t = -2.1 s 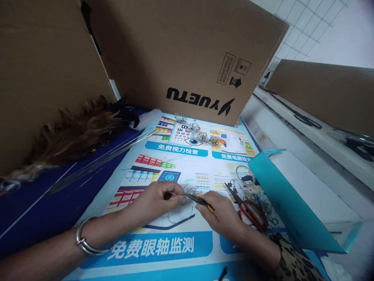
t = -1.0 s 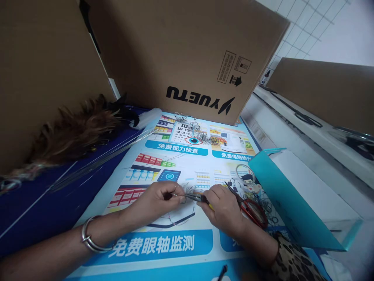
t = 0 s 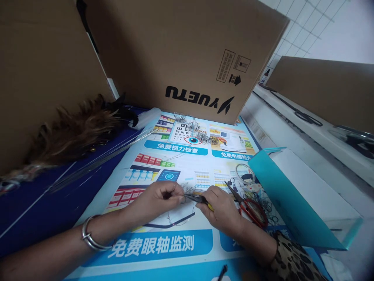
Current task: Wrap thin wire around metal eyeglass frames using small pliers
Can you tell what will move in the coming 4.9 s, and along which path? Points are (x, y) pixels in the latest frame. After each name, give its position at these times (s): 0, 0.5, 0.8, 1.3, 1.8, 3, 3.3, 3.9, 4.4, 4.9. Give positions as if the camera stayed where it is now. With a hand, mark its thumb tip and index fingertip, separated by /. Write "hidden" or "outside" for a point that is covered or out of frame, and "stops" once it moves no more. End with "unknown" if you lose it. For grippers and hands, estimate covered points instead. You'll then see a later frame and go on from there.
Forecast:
thin silver wire eyeglass frame: (181, 208) (181, 208) (181, 208) (180, 209) (181, 209) (179, 208) (178, 205) (178, 201) (178, 198) (178, 198)
left hand: (183, 197)/(181, 202) (183, 198)/(180, 204) (184, 198)/(181, 203) (182, 198)/(180, 203) (182, 199)/(179, 205) (178, 199)/(179, 204) (178, 195)/(177, 201) (182, 189)/(178, 195) (182, 186)/(178, 191) (178, 188)/(178, 192)

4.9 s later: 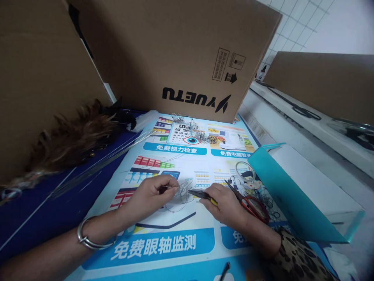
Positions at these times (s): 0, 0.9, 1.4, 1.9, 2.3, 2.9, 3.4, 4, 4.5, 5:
left hand: (177, 188)/(177, 193) (180, 186)/(178, 190) (180, 188)/(178, 192) (181, 190)/(179, 195) (181, 190)/(179, 193) (182, 192)/(180, 195) (181, 188)/(179, 192) (183, 189)/(183, 190) (180, 189)/(185, 179) (183, 192)/(188, 186)

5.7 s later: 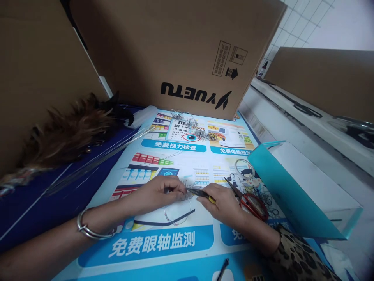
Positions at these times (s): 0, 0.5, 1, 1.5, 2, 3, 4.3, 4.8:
right hand: (199, 199)/(202, 195) (199, 199)/(202, 195) (200, 200)/(201, 195) (200, 203)/(202, 198) (200, 203)/(203, 199) (200, 202)/(204, 199) (200, 204)/(203, 200) (201, 206)/(205, 203)

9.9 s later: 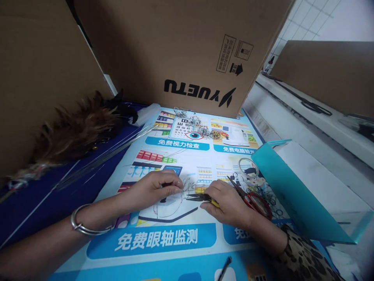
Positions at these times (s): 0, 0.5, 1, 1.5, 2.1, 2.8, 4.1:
small yellow-handled pliers: (207, 198) (202, 207) hidden hidden (207, 201) stops
thin silver wire eyeglass frame: (169, 202) (169, 204) (179, 209) (182, 207) (178, 211) (178, 211) (184, 201)
left hand: (180, 188)/(183, 190) (179, 190)/(183, 189) (185, 202)/(191, 190) (187, 201)/(190, 191) (181, 191)/(183, 192) (180, 188)/(187, 186) (183, 197)/(188, 192)
right hand: (202, 207)/(205, 196) (198, 221)/(201, 204) (196, 198)/(195, 205) (195, 199)/(193, 203) (189, 214)/(192, 214) (195, 206)/(195, 213) (204, 198)/(202, 205)

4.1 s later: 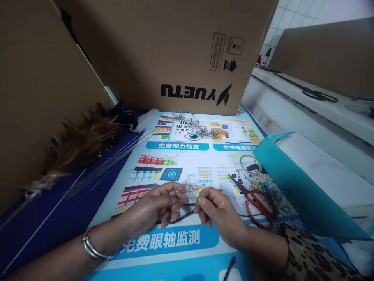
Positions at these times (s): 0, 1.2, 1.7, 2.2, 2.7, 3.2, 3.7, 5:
small yellow-handled pliers: (202, 200) (202, 200) (202, 200) (202, 200) (202, 206) (203, 208) (207, 200) (223, 182)
thin silver wire eyeglass frame: (182, 201) (178, 205) (180, 222) (179, 229) (165, 214) stops
left hand: (181, 198)/(186, 193) (172, 181)/(182, 189) (183, 207)/(184, 213) (184, 217)/(181, 225) (167, 198)/(161, 209) stops
right hand: (201, 197)/(201, 205) (194, 206)/(197, 213) (189, 216)/(194, 222) (187, 223)/(193, 227) (203, 221)/(204, 202) (204, 211)/(207, 206) (208, 205)/(202, 189) (211, 188)/(215, 186)

